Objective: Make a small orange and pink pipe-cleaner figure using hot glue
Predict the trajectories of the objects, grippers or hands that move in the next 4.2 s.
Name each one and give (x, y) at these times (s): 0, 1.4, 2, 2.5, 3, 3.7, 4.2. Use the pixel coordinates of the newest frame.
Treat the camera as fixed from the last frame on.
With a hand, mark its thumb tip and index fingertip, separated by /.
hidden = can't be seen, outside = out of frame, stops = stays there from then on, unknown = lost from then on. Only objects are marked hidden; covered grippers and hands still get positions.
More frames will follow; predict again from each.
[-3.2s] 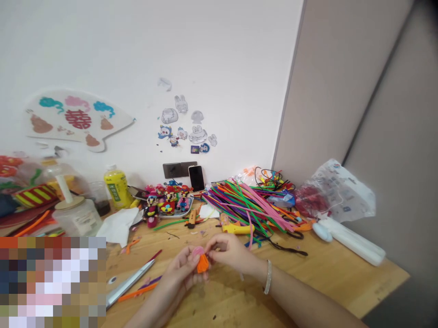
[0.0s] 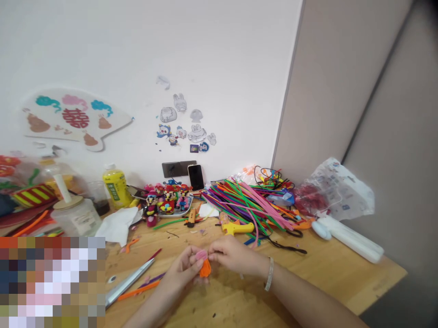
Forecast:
small orange and pink pipe-cleaner figure: (204, 263) (202, 258) (199, 259) (200, 252) (201, 249) stops
left hand: (208, 258)/(205, 260) (204, 255)/(202, 255) (206, 256)/(201, 258) (203, 252)/(202, 247) (202, 253)/(202, 247) (205, 254)/(199, 242) (205, 259)/(205, 253)
right hand: (210, 258)/(210, 265) (210, 253)/(205, 258) (204, 258)/(203, 262) (205, 256)/(200, 257) (202, 257)/(205, 241) (202, 253)/(201, 252) (199, 252)/(200, 251)

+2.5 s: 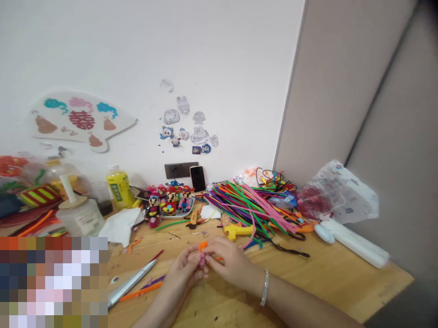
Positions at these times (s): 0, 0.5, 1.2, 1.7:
right hand: (207, 258)/(202, 259) (204, 259)/(207, 243) (205, 254)/(203, 253) (201, 254)/(202, 253)

